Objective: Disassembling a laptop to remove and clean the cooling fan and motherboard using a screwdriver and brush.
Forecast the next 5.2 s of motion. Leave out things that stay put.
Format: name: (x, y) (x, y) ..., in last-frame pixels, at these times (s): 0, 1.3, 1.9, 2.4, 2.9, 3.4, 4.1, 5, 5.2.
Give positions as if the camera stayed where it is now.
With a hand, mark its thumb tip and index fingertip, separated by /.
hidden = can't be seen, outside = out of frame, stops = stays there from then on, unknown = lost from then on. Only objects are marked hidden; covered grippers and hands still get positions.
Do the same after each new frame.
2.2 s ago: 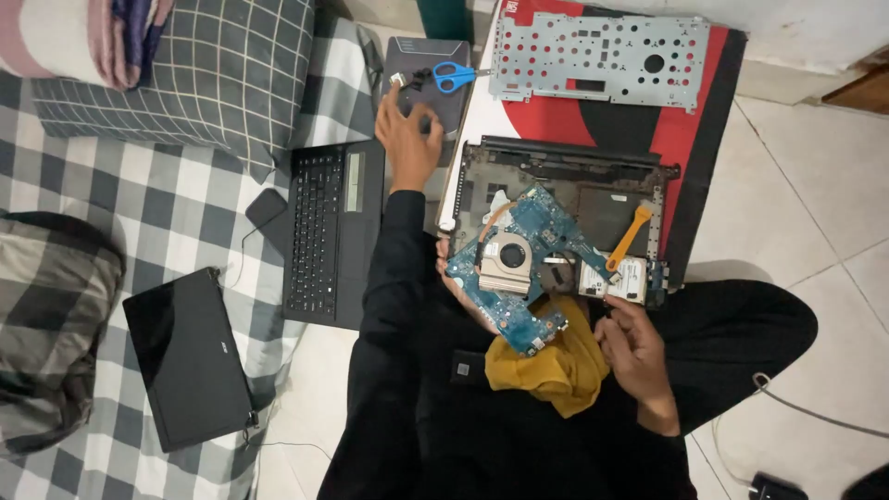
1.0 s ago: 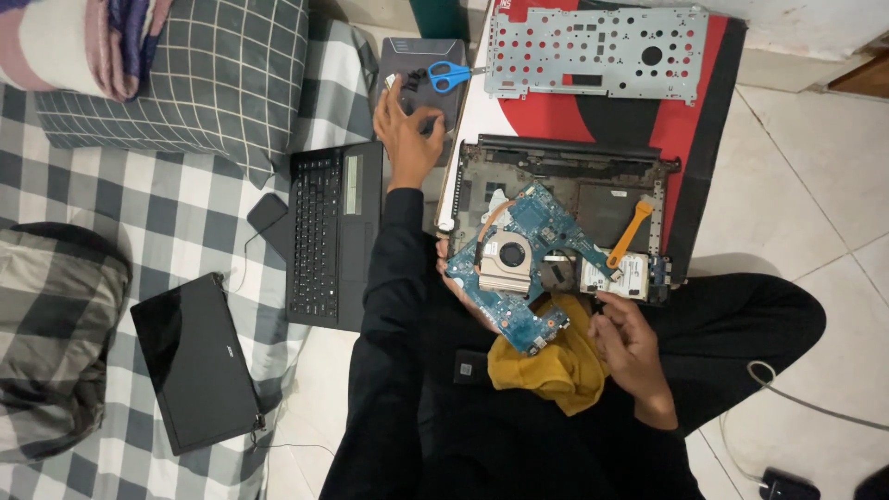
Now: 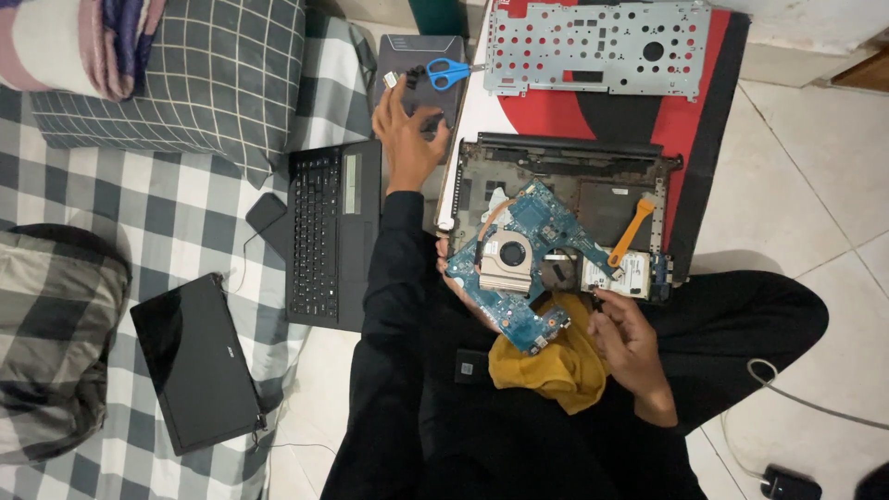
left hand: (440, 122)/(439, 116) (426, 128)/(415, 119) (425, 122)/(422, 114) (416, 120)/(418, 119) (407, 120)/(407, 118) (393, 109)/(396, 107) (407, 120)/(406, 123) (410, 119)/(408, 119) (412, 117)/(411, 115)

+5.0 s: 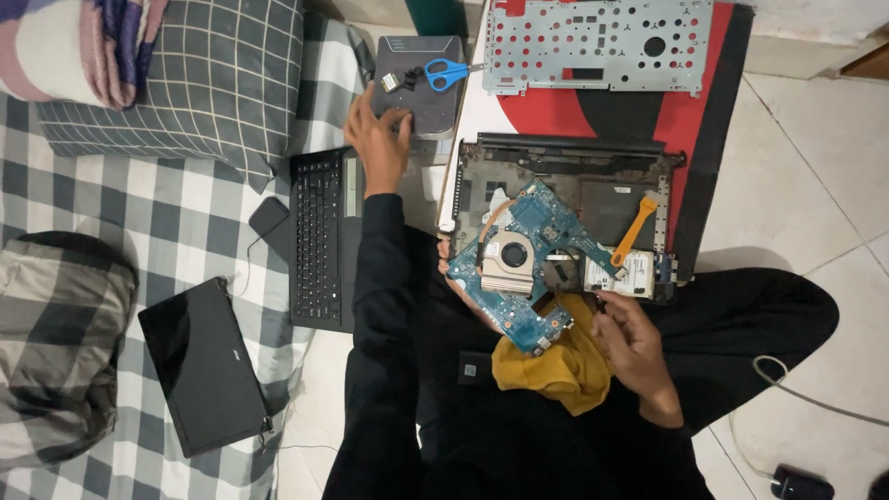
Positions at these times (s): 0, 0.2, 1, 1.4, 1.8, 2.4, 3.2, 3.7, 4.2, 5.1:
cooling fan with copper heat pipe: (508, 260) (508, 260) (508, 260) (511, 261) (522, 259) (509, 284) (510, 302) (522, 318) stops
black screwdriver: (601, 306) (602, 305) (588, 302) (589, 297) (591, 305) (594, 318) (577, 350) stops
left hand: (408, 119)/(406, 118) (410, 116)/(408, 114) (455, 176)/(441, 198) (499, 264)/(481, 241) (498, 253)/(495, 245) (502, 280)/(503, 255) (458, 285)/(523, 256) (482, 300)/(546, 279) (488, 304)/(550, 282) (489, 315)/(545, 283)
right hand: (602, 322)/(597, 294) (604, 321)/(599, 293) (588, 311)/(580, 298) (565, 292)/(563, 285) (535, 283)/(545, 261) (564, 310)/(554, 277) (569, 353)/(556, 332) (567, 349)/(557, 331) (570, 349)/(558, 332) (571, 355)/(561, 335)

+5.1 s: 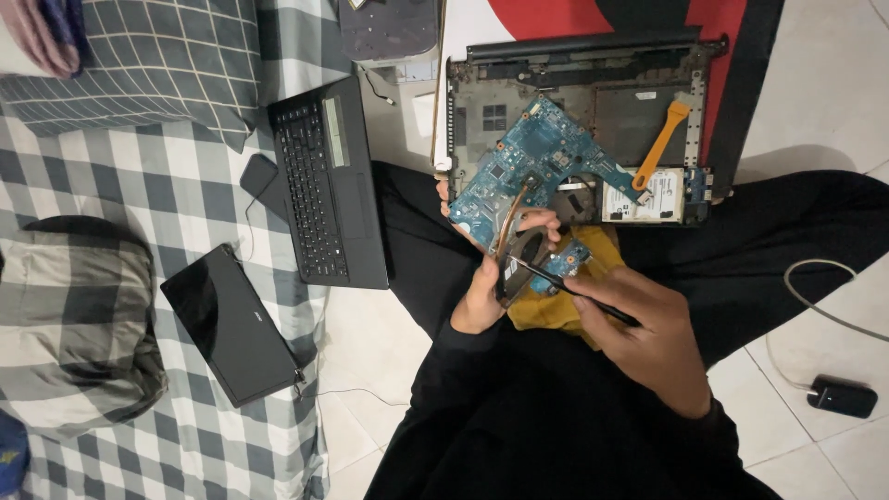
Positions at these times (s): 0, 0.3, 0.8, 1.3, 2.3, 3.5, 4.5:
cooling fan with copper heat pipe: (518, 257) (517, 254) (526, 250) (516, 255) (519, 255) (522, 254) (520, 235)
black screwdriver: (581, 294) (560, 284) (583, 295) (569, 289) (581, 289) (573, 280) hidden
left hand: (484, 261)/(547, 217) (492, 265)/(545, 214) (501, 271)/(566, 227) (534, 283)/(554, 241) (524, 268)/(549, 251) (520, 282)/(558, 242) (522, 273)/(551, 216)
right hand: (575, 299)/(561, 279) (580, 302)/(561, 290) (589, 306)/(581, 294) (573, 311)/(573, 311) (578, 304)/(570, 284) (572, 292)/(560, 264) (583, 278)/(529, 249)

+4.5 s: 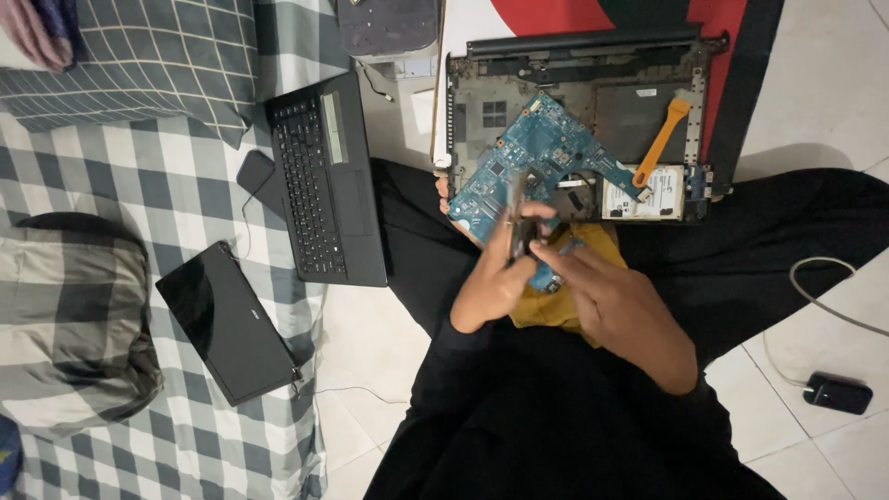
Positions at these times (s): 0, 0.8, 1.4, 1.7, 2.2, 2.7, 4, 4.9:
cooling fan with copper heat pipe: (520, 233) (510, 214) (503, 209) stops
left hand: (521, 271)/(550, 214) (495, 202)/(472, 190) (552, 237)/(553, 223) (551, 231)/(554, 228) (454, 126)/(457, 128) (399, 36)/(404, 35) (403, 67)/(404, 56) (404, 31)/(406, 26)
right hand: (582, 276)/(528, 247) (582, 258)/(562, 216) (565, 269)/(548, 233) (566, 270)/(550, 238) (571, 259)/(556, 227) (564, 262)/(552, 230) (553, 251)/(543, 218) (562, 253)/(549, 221)

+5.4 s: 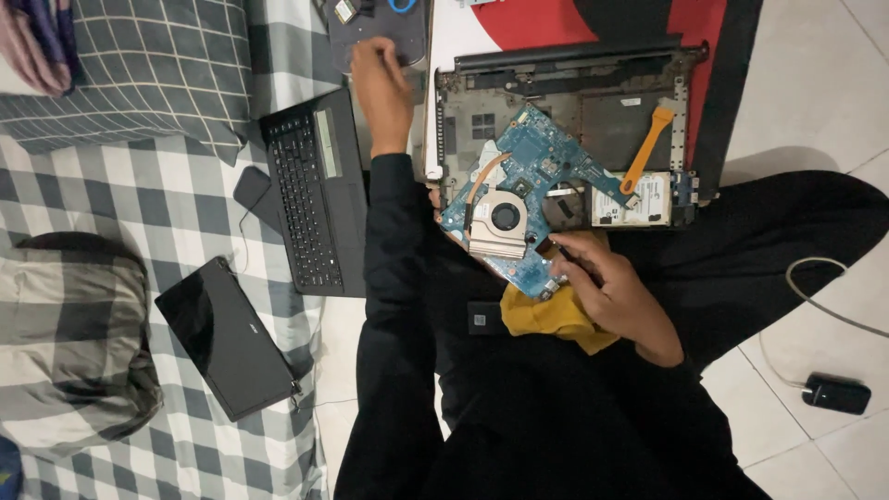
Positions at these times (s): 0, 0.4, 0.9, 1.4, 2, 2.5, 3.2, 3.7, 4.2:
left hand: (386, 52)/(394, 54) (376, 52)/(384, 56) (396, 49)/(394, 52) (394, 49)/(399, 49) (379, 46)/(383, 41) (389, 49)/(390, 46) (400, 57)/(400, 48) (398, 63)/(399, 49) (411, 133)/(419, 139)

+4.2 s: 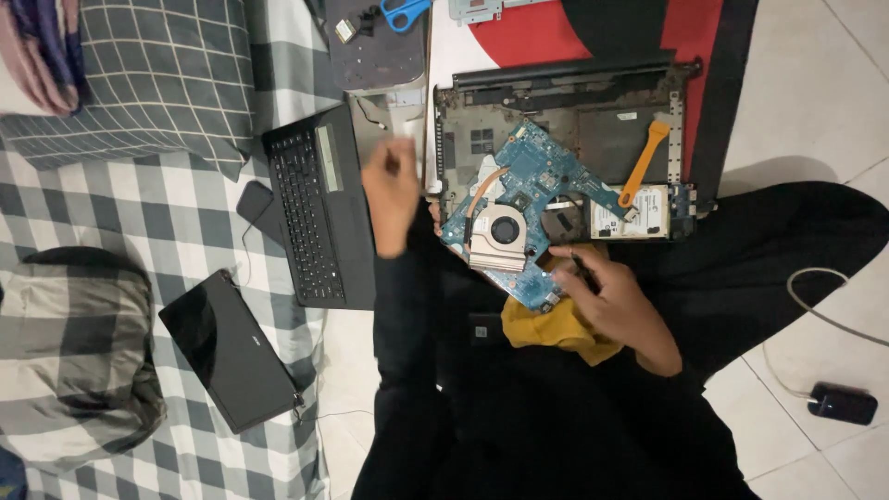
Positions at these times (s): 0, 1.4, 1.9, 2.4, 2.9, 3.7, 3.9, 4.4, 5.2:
cooling fan with copper heat pipe: (499, 236) (515, 289) (533, 296) (523, 280) (516, 271) (514, 269) (514, 270) stops
black screwdriver: (585, 274) (578, 276) (572, 280) (605, 288) (586, 316) (556, 321) (555, 322) (557, 321) (570, 330)
left hand: (407, 142)/(415, 148) (479, 260)/(527, 219) (506, 278)/(556, 233) (474, 247)/(510, 207) (467, 249)/(493, 202) (493, 263)/(519, 220) (491, 258)/(519, 216) (494, 260)/(521, 214) (510, 273)/(538, 268)
right hand: (562, 279)/(550, 248) (590, 290)/(559, 252) (582, 295)/(572, 268) (583, 290)/(573, 271) (570, 317)/(548, 277) (552, 329)/(540, 312) (554, 329)/(540, 312) (553, 327)/(542, 311) (570, 340)/(557, 330)

